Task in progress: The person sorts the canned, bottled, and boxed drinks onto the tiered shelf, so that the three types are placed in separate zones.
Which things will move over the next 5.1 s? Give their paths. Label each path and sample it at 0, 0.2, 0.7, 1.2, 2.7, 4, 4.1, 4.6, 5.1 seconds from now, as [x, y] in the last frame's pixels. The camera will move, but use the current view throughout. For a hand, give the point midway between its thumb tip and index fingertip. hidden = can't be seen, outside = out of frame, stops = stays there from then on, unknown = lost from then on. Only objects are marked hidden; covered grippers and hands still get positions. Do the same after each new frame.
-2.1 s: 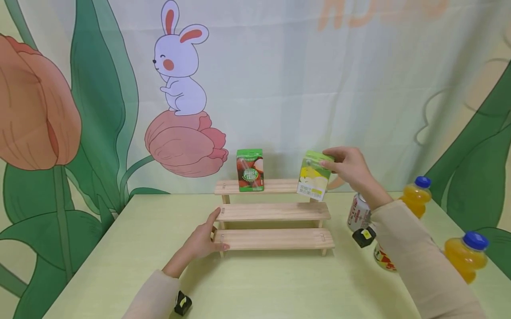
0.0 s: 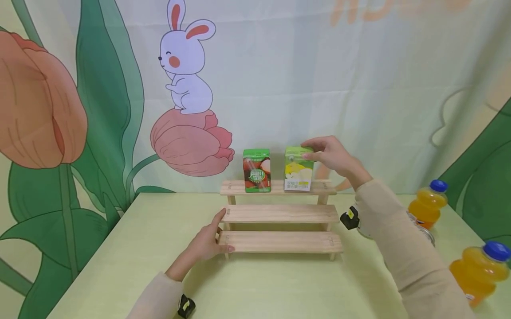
right hand: [298, 151] [296, 151] [293, 152] [295, 152] [316, 169] [333, 194] [334, 196] [343, 205] [356, 212]

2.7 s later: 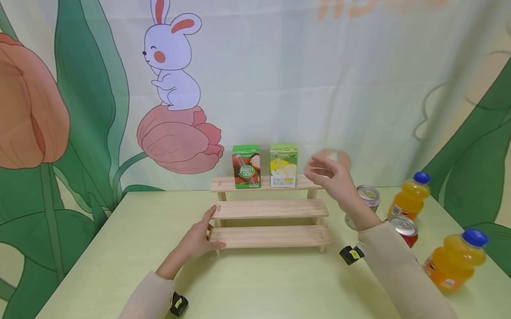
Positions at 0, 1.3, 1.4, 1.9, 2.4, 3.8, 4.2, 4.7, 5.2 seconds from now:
right hand: [305, 164] [321, 188] [322, 190] [331, 198] [344, 205] [381, 218] [391, 221] [397, 224] [398, 221]

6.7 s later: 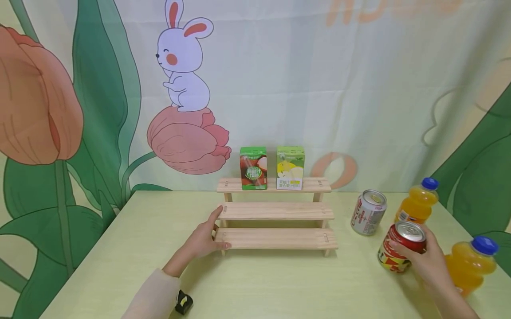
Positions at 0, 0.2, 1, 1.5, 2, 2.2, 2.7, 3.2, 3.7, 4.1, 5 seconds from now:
red cola can: [401, 247] [401, 247] [398, 243] [394, 242] [387, 237] [385, 235] [380, 231] [374, 227] [367, 223] [361, 221] [349, 213]
right hand: [394, 224] [394, 223] [391, 220] [387, 219] [380, 215] [378, 213] [372, 210] [366, 207] [360, 203] [354, 200] [343, 194]

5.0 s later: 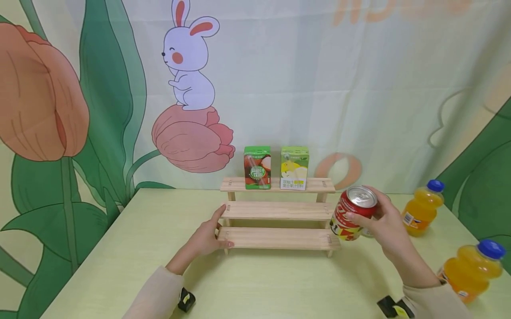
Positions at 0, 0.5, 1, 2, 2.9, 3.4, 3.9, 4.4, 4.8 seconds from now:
red cola can: [353, 214] [344, 208] [332, 206] [309, 201] [288, 200] [275, 199] [265, 197] [257, 197] [256, 196]
right hand: [347, 195] [337, 190] [327, 189] [305, 185] [283, 184] [270, 184] [260, 181] [254, 181] [253, 181]

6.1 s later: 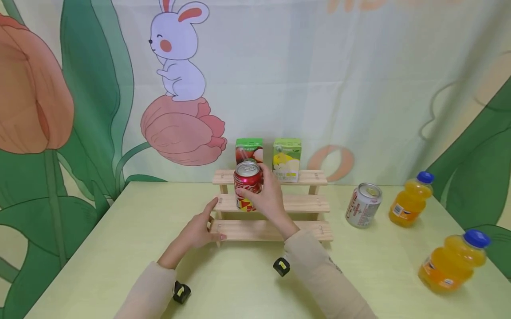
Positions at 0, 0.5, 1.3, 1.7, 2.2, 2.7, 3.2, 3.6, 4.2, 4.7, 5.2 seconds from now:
right hand: [248, 175] [253, 179] [267, 190] [276, 194] [287, 197] [300, 198] [320, 196] [340, 194] [365, 194] [366, 191] unknown

